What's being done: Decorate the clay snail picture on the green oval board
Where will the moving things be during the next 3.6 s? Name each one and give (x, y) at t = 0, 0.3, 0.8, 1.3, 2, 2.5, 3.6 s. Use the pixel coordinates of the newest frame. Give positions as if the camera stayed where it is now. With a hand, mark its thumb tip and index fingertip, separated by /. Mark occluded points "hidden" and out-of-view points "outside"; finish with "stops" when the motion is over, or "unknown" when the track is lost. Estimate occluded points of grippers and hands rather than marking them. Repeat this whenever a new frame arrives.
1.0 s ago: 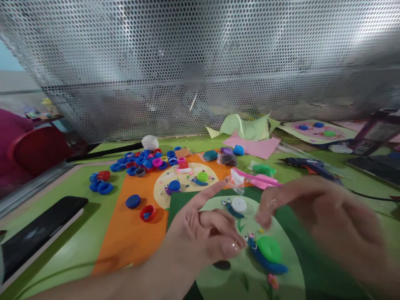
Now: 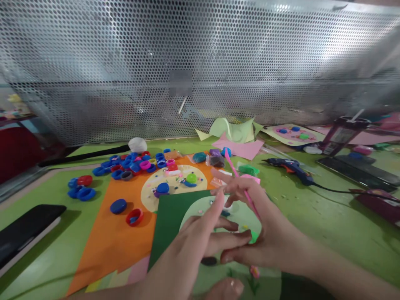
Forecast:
left hand: (242, 252)/(230, 189) (237, 249)/(226, 184) (252, 291)/(254, 207) (236, 263)/(225, 191) (233, 255)/(223, 191) (241, 236)/(210, 178) (220, 219)/(219, 197)
right hand: (223, 253)/(226, 191) (225, 240)/(225, 187) (227, 243)/(221, 185) (232, 237)/(224, 181) (233, 241)/(220, 181) (235, 240)/(224, 174) unknown

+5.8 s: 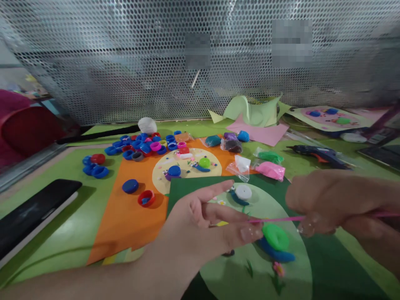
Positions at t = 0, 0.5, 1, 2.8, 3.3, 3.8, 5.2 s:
pink plastic sculpting tool: hidden (326, 200) (327, 200) (338, 234) (325, 214) (315, 198) (302, 200)
left hand: (263, 222)/(230, 181) (228, 190)/(211, 150) (206, 194)/(215, 170) (253, 243)/(251, 174) (253, 226)/(246, 163) (259, 224)/(247, 181) (264, 253)/(246, 163)

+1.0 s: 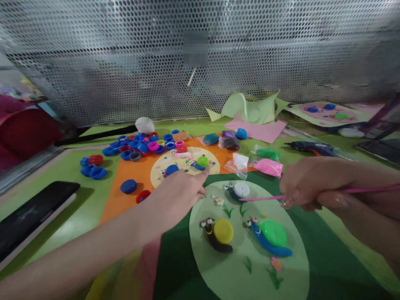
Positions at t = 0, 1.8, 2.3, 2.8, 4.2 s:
pink plastic sculpting tool: (322, 194) (332, 228) (320, 208) (310, 193) (298, 195)
left hand: (204, 192)/(213, 168) (248, 239)/(247, 170) (249, 222)/(242, 159) (255, 220)/(244, 177) (260, 248)/(242, 160)
right hand: (322, 196)/(296, 206) (350, 241)/(318, 249) unknown

